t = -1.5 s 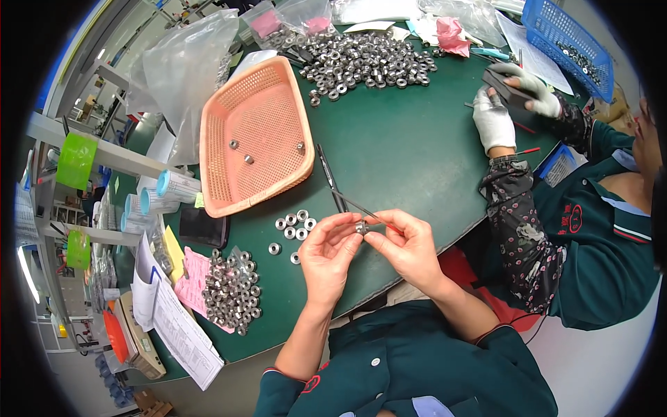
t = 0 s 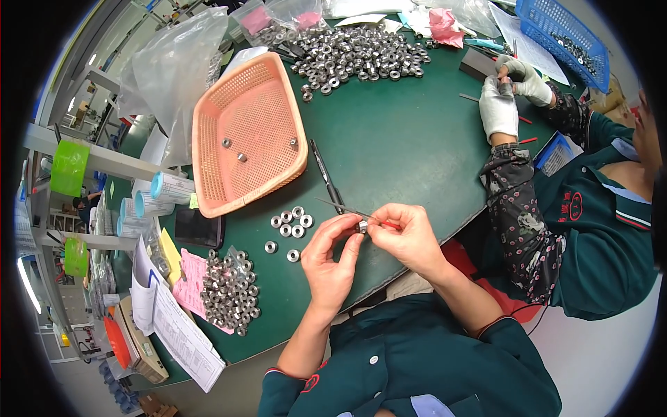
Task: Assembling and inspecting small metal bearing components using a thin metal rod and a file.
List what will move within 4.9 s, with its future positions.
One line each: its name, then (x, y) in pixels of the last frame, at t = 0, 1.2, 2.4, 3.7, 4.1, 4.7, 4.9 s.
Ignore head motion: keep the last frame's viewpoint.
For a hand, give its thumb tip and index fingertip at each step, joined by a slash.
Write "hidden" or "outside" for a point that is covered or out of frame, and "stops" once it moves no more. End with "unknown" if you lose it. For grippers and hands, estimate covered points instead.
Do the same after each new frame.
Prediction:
small steel bearing ring: (363, 226) (349, 220) (350, 222) (339, 219) (338, 220) (339, 218) (350, 220)
thin needle file with red handle: (360, 214) (393, 221) (401, 236) hidden hidden (402, 226) (404, 223)
left hand: (358, 237)/(352, 220) (346, 230)/(336, 210) (353, 230)/(332, 204) (320, 221)/(337, 215) (318, 221)/(338, 216) (317, 219)/(333, 222) (331, 220)/(337, 220)
right hand: (366, 227)/(367, 231) (420, 238)/(413, 228) (431, 251)/(423, 247) unknown

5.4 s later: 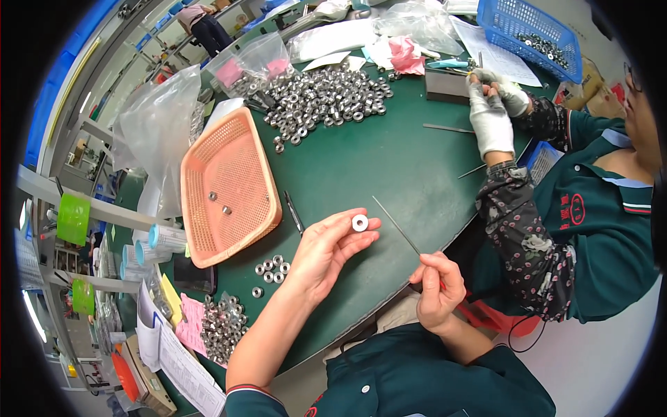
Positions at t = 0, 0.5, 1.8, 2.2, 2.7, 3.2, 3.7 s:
small steel bearing ring: (360, 222) (363, 227) (366, 243) (350, 236) (331, 248) (329, 252) (330, 253)
thin needle file with red handle: (404, 236) (404, 241) (418, 260) (404, 260) (377, 269) (391, 255) (389, 260)
left hand: (349, 217)/(361, 212) (357, 222)/(363, 216) (366, 243)/(369, 228) (349, 239)/(351, 222) (328, 252)/(329, 236) (313, 252)/(339, 246) (315, 252)/(341, 245)
right hand: (424, 267)/(420, 258) (422, 267)/(416, 259) (438, 288)/(430, 279) (427, 286)/(421, 279) (407, 290)/(396, 282) (424, 278)/(414, 266) (421, 281)/(411, 270)

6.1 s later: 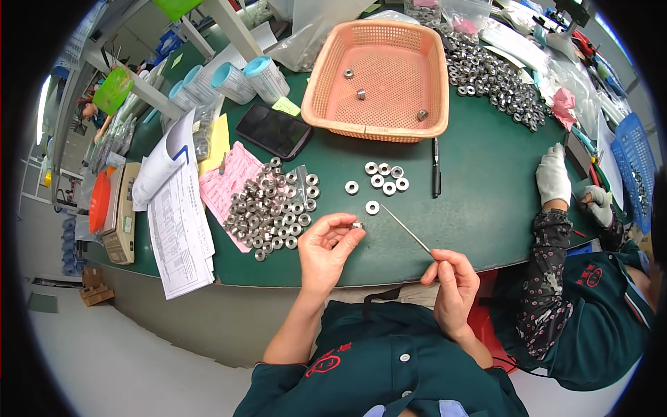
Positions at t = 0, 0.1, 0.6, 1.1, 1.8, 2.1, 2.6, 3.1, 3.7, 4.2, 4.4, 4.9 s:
small steel bearing ring: (357, 225) (356, 225) (349, 207) (369, 113) hidden hidden hidden (408, 131) stops
small steel bearing ring: hidden hidden hidden hidden hidden hidden (504, 98) (446, 184) (444, 194) (445, 204) (445, 205) (433, 199)
thin needle file with red handle: (415, 238) (417, 238) (442, 234) (448, 220) (440, 220) (436, 222) (447, 225) (483, 219) (482, 233) (470, 230) (473, 234) (467, 232)
left hand: (358, 233)/(352, 219) (360, 230)/(353, 214) (355, 212)/(348, 200) (379, 120)/(376, 107) (472, 93)/(466, 85) (470, 97)/(465, 86) (502, 96)/(498, 89) (439, 184)/(445, 172) (437, 183)/(444, 184) (445, 190)/(446, 199) (444, 187)/(443, 199) (430, 179)/(434, 195)
right hand: (440, 265)/(430, 253) (444, 263)/(434, 252) (461, 263)/(454, 252) (464, 252)/(461, 242) (443, 256)/(451, 243) (440, 258)/(447, 243) (451, 261)/(458, 247) (491, 251)/(491, 239) (495, 264)/(495, 255) (481, 252)/(483, 244) (488, 254)/(492, 246) (484, 253)/(486, 245)

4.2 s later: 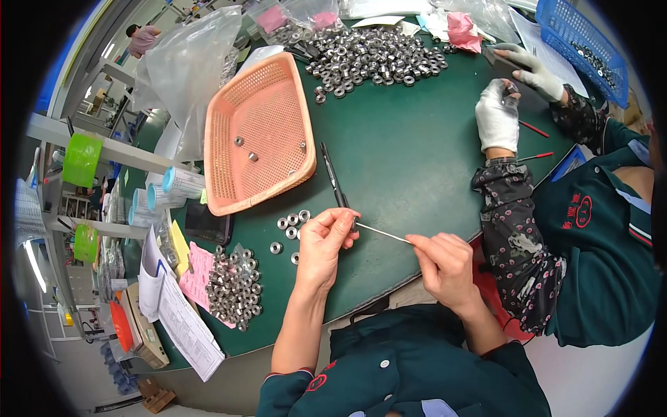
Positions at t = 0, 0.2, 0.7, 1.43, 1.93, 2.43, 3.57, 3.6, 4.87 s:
thin needle file with red handle: (392, 236) (397, 237) (387, 240) (393, 227) (405, 217) (431, 217) (415, 215) (415, 215) (398, 240)
left hand: (343, 213)/(354, 217) (340, 211)/(351, 219) (325, 210)/(341, 220) (325, 210)/(348, 219) (323, 211)/(347, 220) (350, 232)/(339, 214) (344, 221)/(359, 211) (343, 221)/(358, 211) (353, 233)/(346, 211)
right hand: (417, 250)/(412, 242) (426, 248)/(423, 240) (417, 250)/(414, 243) (420, 250)/(416, 242) (429, 241)/(425, 233) (448, 241)/(446, 230) (436, 241)/(434, 231) (436, 242)/(434, 232) (426, 258)/(420, 247)

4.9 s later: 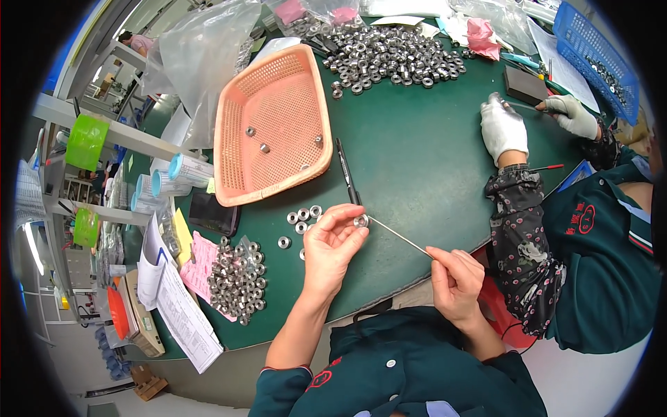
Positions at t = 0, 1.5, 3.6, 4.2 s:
left hand: (363, 231)/(357, 208) (366, 231)/(355, 202) (355, 221)/(369, 208) (332, 222)/(355, 215)

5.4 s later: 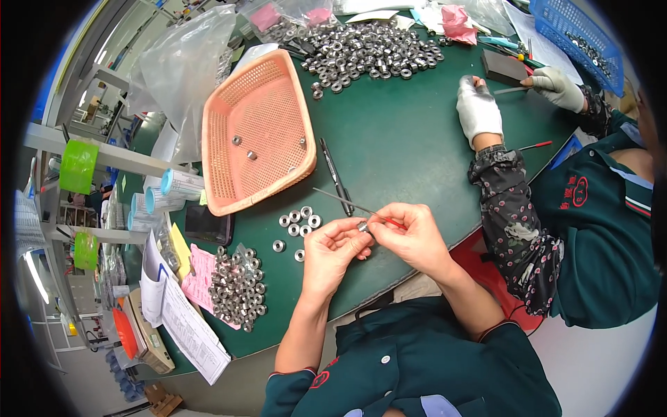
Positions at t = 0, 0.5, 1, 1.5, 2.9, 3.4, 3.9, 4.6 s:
small steel bearing ring: (363, 226) (365, 228) (367, 220) (361, 231) (240, 236) hidden hidden (273, 273)
thin needle file with red handle: (360, 206) (357, 212) (360, 204) (363, 195) (224, 238) (223, 248) (233, 252) (236, 284)
dark flat file with red handle: hidden hidden hidden hidden hidden (66, 257) (47, 254) (344, 237)
left hand: (364, 236)/(362, 221) (365, 238)/(367, 220) (367, 229)/(369, 215) (362, 244)/(359, 225) (249, 245)/(236, 233) (252, 264)/(240, 265) (258, 265)/(244, 260) (278, 279)/(263, 268)
right hand: (369, 224)/(369, 228) (371, 229)/(370, 233) (374, 219)/(372, 225) (376, 214)/(379, 220) (69, 249)/(69, 239) (72, 265)/(64, 255) (33, 241)/(38, 238) (366, 303)/(343, 289)

